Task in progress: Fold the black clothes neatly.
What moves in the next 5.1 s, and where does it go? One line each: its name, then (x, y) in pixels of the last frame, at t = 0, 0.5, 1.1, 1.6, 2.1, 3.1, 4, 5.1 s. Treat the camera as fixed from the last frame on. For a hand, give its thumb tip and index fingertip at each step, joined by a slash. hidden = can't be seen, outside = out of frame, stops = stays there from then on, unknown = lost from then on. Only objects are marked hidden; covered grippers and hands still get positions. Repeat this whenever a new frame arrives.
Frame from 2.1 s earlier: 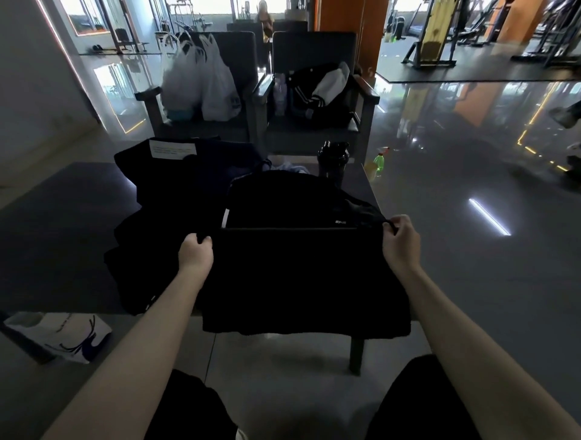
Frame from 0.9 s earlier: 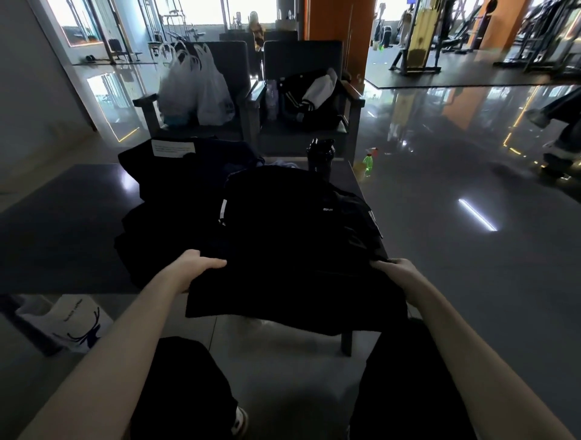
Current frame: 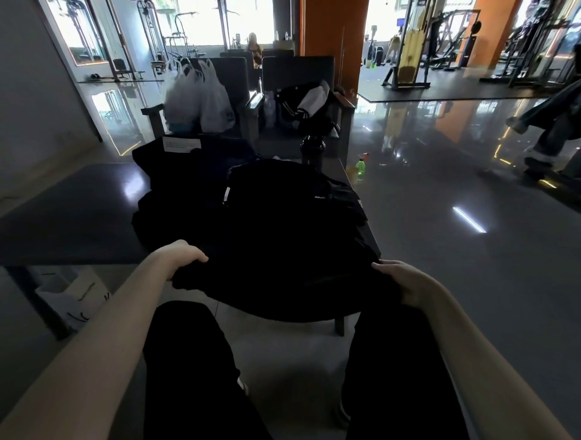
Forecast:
black T-shirt with white sleeve stripes: (289, 249) (292, 233) (288, 203) (287, 205) (287, 211) (281, 209) (285, 209) (298, 213)
left hand: (205, 263)/(198, 265) (197, 231)/(200, 225) (209, 215)/(209, 189) (219, 174)/(219, 188) (234, 183)/(221, 189) (203, 233)/(191, 218) (213, 226)/(206, 228) (259, 241)/(255, 232)
right hand: (369, 266)/(362, 270) (379, 249)/(379, 244) (363, 228)/(356, 204) (352, 188)/(354, 200) (341, 194)/(347, 206) (347, 230)/(356, 216) (362, 241)/(360, 240) (369, 231)/(373, 238)

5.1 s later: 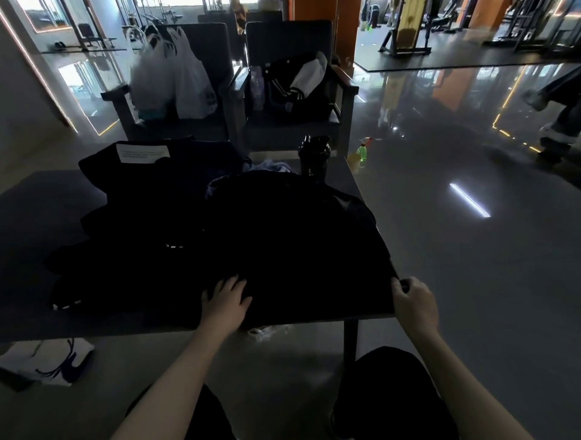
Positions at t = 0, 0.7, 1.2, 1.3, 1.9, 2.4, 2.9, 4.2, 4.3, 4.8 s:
black T-shirt with white sleeve stripes: (300, 252) (297, 251) (297, 253) (295, 252) (296, 249) (296, 246) (297, 252) (282, 256) (279, 256) (275, 259)
left hand: (249, 293)/(244, 276) (325, 244)/(321, 231) (354, 224)/(351, 213) (353, 224)/(350, 212) (349, 220)/(343, 208) (320, 196)/(334, 206) (327, 195)/(323, 187) (229, 219)/(216, 208) (226, 212)/(211, 204) (223, 213)/(221, 212)
right hand: (397, 280)/(400, 287) (381, 247)/(381, 253) (385, 244)/(382, 256) (380, 241)/(376, 250) (419, 206)/(418, 190) (344, 206)/(337, 177) (360, 248)/(361, 229) (289, 244)/(290, 222) (281, 237)/(284, 214) (283, 243)/(287, 228)

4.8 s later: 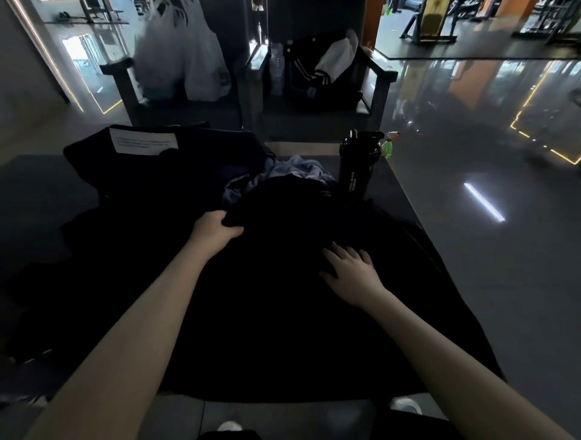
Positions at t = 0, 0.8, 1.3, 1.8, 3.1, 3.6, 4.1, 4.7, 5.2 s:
black T-shirt with white sleeve stripes: (309, 290) (303, 296) (322, 290) (336, 290) (335, 293) (335, 294) (333, 296) (337, 351) (326, 309)
left hand: (245, 227)/(241, 225) (195, 199)/(197, 204) (257, 259)/(261, 254) (271, 292)/(270, 277) (288, 368)/(278, 313) (228, 377)/(249, 336) (171, 372)/(198, 357) (167, 367)/(176, 363) (188, 274)/(189, 266)
right hand: (320, 270)/(323, 249) (298, 193)/(291, 193) (261, 218)/(268, 229) (287, 221)/(292, 208) (346, 361)/(349, 310) (406, 383)/(397, 345) (470, 375)/(451, 361) (490, 371)/(473, 370) (465, 267)/(449, 262)

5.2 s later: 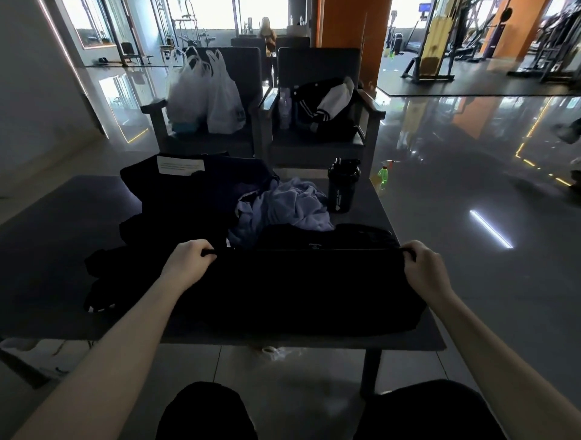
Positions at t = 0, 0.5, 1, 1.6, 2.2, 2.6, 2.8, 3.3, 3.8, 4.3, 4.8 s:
black T-shirt with white sleeve stripes: (309, 281) (312, 269) (321, 271) (320, 275) (309, 299) (301, 304) (303, 306) (330, 306) (336, 306) (334, 308) (307, 305)
left hand: (212, 254)/(213, 250) (233, 222)/(231, 224) (284, 239)/(281, 225) (291, 276)/(284, 258) (282, 313)/(274, 289) (229, 325)/(197, 312) (222, 323)/(212, 336) (275, 316)/(275, 305) (290, 347)/(293, 309) (323, 335)/(308, 308) (306, 323)/(306, 307)
right hand: (408, 253)/(399, 250) (398, 230)/(394, 230) (360, 242)/(365, 238) (337, 271)/(348, 250) (325, 317)/(328, 293) (322, 320)/(326, 296) (321, 321)/(326, 297) (328, 318)/(325, 299) (330, 303)/(327, 289) (378, 332)/(403, 319) (331, 331)/(323, 308)

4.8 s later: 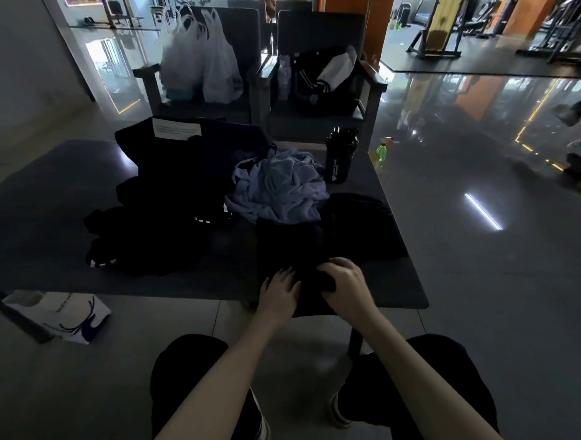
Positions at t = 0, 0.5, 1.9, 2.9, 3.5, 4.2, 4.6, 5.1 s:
black T-shirt with white sleeve stripes: (301, 265) (297, 268) (292, 271) (293, 273) (288, 276) (296, 263) (295, 263) (299, 268)
left hand: (299, 281)/(300, 268) (272, 282)/(275, 277) (272, 283)/(261, 264) (260, 306)/(269, 284) (246, 301)/(257, 291) (264, 255)/(266, 248) (265, 267)/(265, 262) (283, 268)/(281, 269)
right hand: (323, 287)/(316, 267) (309, 282)/(295, 263) (308, 270)/(299, 254) (330, 334)/(321, 307) (324, 326)/(322, 294) (335, 285)/(331, 269) (313, 302)/(311, 268) (327, 292)/(321, 274)

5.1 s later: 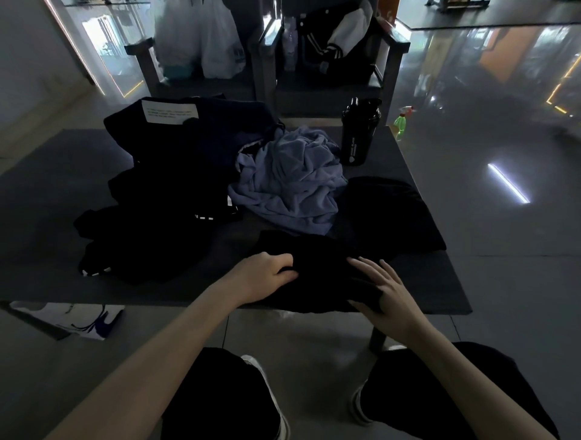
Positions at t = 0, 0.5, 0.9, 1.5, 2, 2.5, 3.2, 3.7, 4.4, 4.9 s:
black T-shirt with white sleeve stripes: (316, 272) (309, 274) (316, 257) (311, 262) (311, 262) (314, 265) (323, 274) (319, 282) (326, 261) (400, 203)
left hand: (297, 273)/(295, 274) (264, 295)/(273, 280) (283, 232)/(288, 233) (268, 241)/(261, 236) (265, 234)/(252, 218) (334, 267)/(333, 245) (304, 261)/(297, 240) (301, 275)/(288, 256) (303, 240)/(288, 247) (390, 178)/(365, 158)
right hand: (349, 299)/(342, 278) (356, 286)/(347, 262) (356, 275)/(353, 283) (363, 254)/(368, 275) (367, 264)/(372, 272) (343, 268)/(339, 247) (353, 265)/(363, 247) (351, 270)/(360, 276) (366, 266)/(374, 258) (430, 216)/(440, 231)

